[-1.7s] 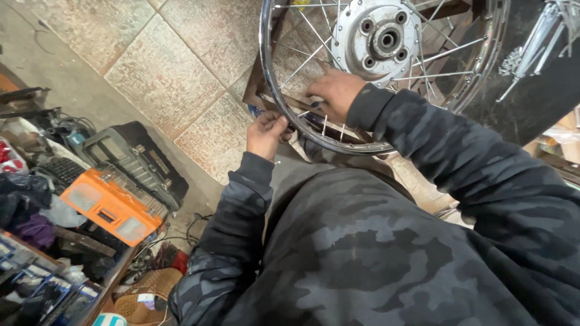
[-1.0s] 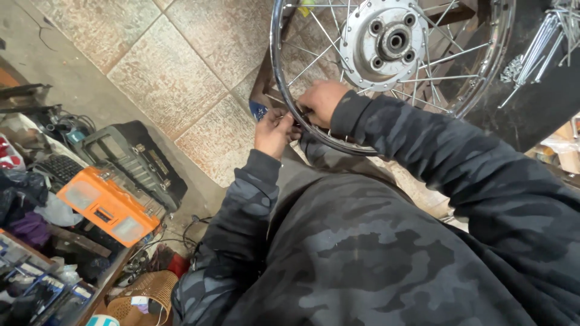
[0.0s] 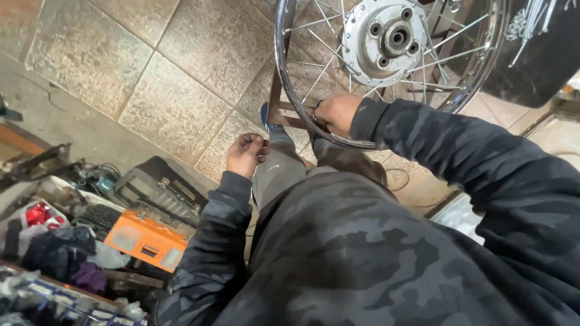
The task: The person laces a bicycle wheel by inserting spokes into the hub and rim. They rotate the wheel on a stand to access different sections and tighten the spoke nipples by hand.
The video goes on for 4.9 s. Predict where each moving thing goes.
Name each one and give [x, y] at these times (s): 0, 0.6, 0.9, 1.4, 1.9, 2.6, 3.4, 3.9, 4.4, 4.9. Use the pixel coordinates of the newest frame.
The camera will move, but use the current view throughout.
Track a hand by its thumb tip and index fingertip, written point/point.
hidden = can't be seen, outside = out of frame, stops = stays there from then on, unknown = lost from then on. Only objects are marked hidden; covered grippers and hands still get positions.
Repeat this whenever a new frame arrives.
chrome spoked wheel with silver hub: [390, 38] [397, 44] [399, 44] [391, 36] [392, 23] outside [455, 22] [434, 52] [429, 54] [428, 55]
small silver spoke nipple: hidden hidden hidden hidden hidden outside [384, 117] [290, 90] hidden hidden
left hand: [259, 138]/[257, 140] [251, 137]/[249, 138] [252, 133]/[249, 134] [257, 124]/[253, 124] [318, 80]/[310, 76] [432, 54]/[423, 52] [387, 123]/[380, 113] [292, 96]/[289, 87] [297, 96]/[297, 83] [298, 95]/[295, 82]
right hand: [326, 124]/[320, 118] [340, 129]/[331, 121] [349, 127]/[336, 109] [333, 125]/[339, 121] [338, 108]/[334, 103] outside [399, 112]/[392, 108] [343, 81]/[344, 81] [342, 86]/[342, 83] [340, 87]/[339, 83]

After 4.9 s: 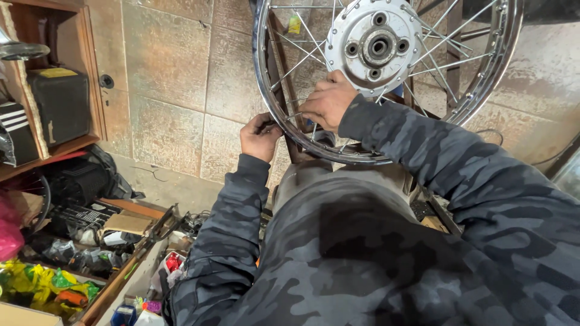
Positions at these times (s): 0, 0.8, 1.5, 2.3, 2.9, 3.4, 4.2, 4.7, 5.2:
chrome spoked wheel with silver hub: [379, 45] [387, 51] [391, 49] [392, 54] [390, 51] [388, 48] [388, 48] [385, 48] [393, 45]
left hand: [280, 127]/[273, 117] [287, 130]/[275, 120] [290, 128]/[289, 122] [291, 131]/[291, 122] [289, 131]/[287, 123] [290, 131]/[274, 120] [289, 129]/[276, 111] [268, 131]/[261, 125] [265, 135]/[260, 130]

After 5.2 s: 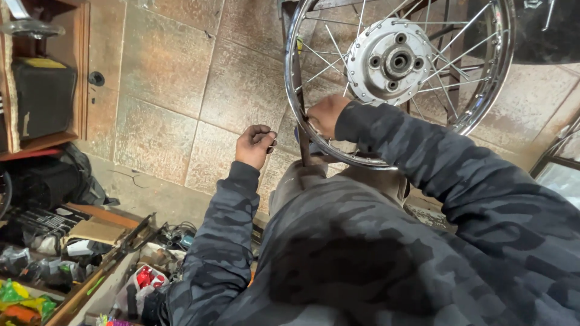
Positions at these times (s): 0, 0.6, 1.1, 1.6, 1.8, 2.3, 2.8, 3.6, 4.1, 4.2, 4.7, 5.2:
chrome spoked wheel with silver hub: [394, 62] [401, 61] [395, 63] [392, 56] [382, 52] [327, 47] [327, 47] [327, 47] [406, 91] [404, 92] [406, 98] [398, 98]
small silver spoke nipple: hidden hidden hidden hidden hidden hidden outside [402, 145] [289, 142] [287, 134] hidden hidden
left hand: [272, 135]/[267, 131] [271, 136]/[266, 132] [271, 140]/[263, 135] [269, 139]/[261, 136] [269, 139]/[261, 137] [258, 136]/[252, 131] [292, 125]/[281, 122] [400, 131]/[394, 130] [289, 136]/[284, 138] [287, 130]/[281, 130] [315, 86]/[305, 85] [339, 95]/[335, 90]
right hand: [312, 120]/[313, 117] [318, 120]/[314, 104] [318, 122]/[311, 103] [314, 115]/[313, 101] [305, 109]/[300, 95] [340, 107]/[333, 76] outside [411, 130]/[412, 103] [344, 100]/[346, 87] [343, 105]/[343, 94] [348, 110]/[349, 102] [339, 115]/[338, 104]

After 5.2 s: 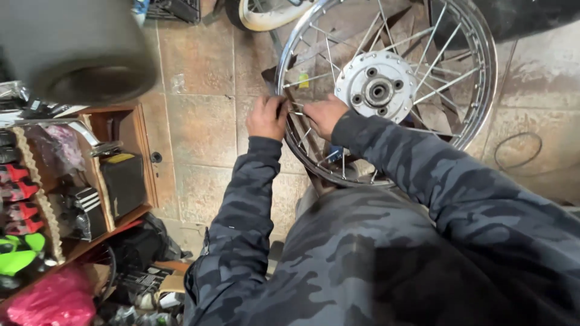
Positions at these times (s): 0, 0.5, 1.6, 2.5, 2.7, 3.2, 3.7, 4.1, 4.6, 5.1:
chrome spoked wheel with silver hub: [380, 88] [375, 89] [378, 91] [380, 92] [385, 90] [382, 86] [381, 87] [313, 78] [309, 81] [306, 79]
left hand: [289, 106]/[282, 102] [271, 115]/[270, 117] [281, 121]/[277, 117] [283, 124]/[276, 118] [283, 126]/[277, 118] [278, 117]/[268, 109] [278, 121]/[272, 110] [238, 126]/[230, 117] [235, 121]/[227, 115] [233, 115]/[227, 115]
right hand: [308, 122]/[306, 112] [304, 124]/[307, 118] [299, 121]/[299, 117] [299, 122]/[301, 121] [294, 122]/[296, 121] [291, 123]/[290, 116] [287, 121]/[289, 117] [253, 121]/[252, 118] [250, 120]/[249, 115] [248, 116]/[249, 114]

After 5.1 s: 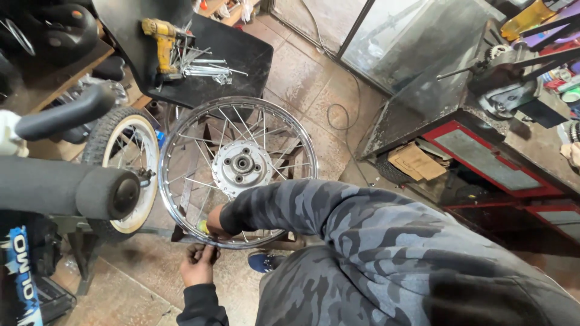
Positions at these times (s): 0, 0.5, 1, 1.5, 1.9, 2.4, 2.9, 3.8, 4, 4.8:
chrome spoked wheel with silver hub: [241, 169] [239, 160] [238, 154] [235, 147] [231, 153] [225, 164] [272, 144] [271, 133] [273, 121] [227, 129]
left hand: [208, 246]/[202, 249] [208, 242]/[200, 240] [213, 236]/[205, 234] [210, 231]/[202, 226] [203, 238]/[199, 234] [202, 248]/[197, 249] [233, 216]/[225, 213] [224, 226]/[218, 223] [220, 228]/[213, 226] [207, 208]/[203, 212]
right hand: [219, 235]/[219, 232] [218, 227]/[216, 226] [218, 220]/[217, 218] [204, 213]/[211, 212] [196, 223]/[206, 221] [203, 234]/[203, 232] [248, 210]/[238, 198] [235, 202]/[233, 195] [235, 186]/[235, 182] [273, 75]/[268, 64]

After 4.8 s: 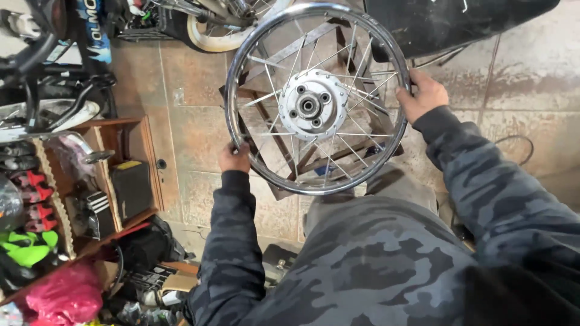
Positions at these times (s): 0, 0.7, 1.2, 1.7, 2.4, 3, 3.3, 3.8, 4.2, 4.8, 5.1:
chrome spoked wheel with silver hub: [315, 102] [296, 91] [330, 64] stops
small silver spoke nipple: hidden hidden hidden hidden hidden hidden hidden hidden hidden [350, 159] [322, 161]
left hand: [246, 146]/[241, 145] [260, 165]/[254, 164] [279, 158]/[270, 154] [279, 141]/[269, 136] [290, 134]/[285, 132] [289, 144]/[284, 144] [286, 144]/[282, 142] [281, 147]/[277, 145] [289, 162]/[285, 160] [360, 171]/[347, 156] [320, 167]/[314, 157]
right hand: [401, 91]/[408, 74] outside outside outside outside outside outside outside unknown

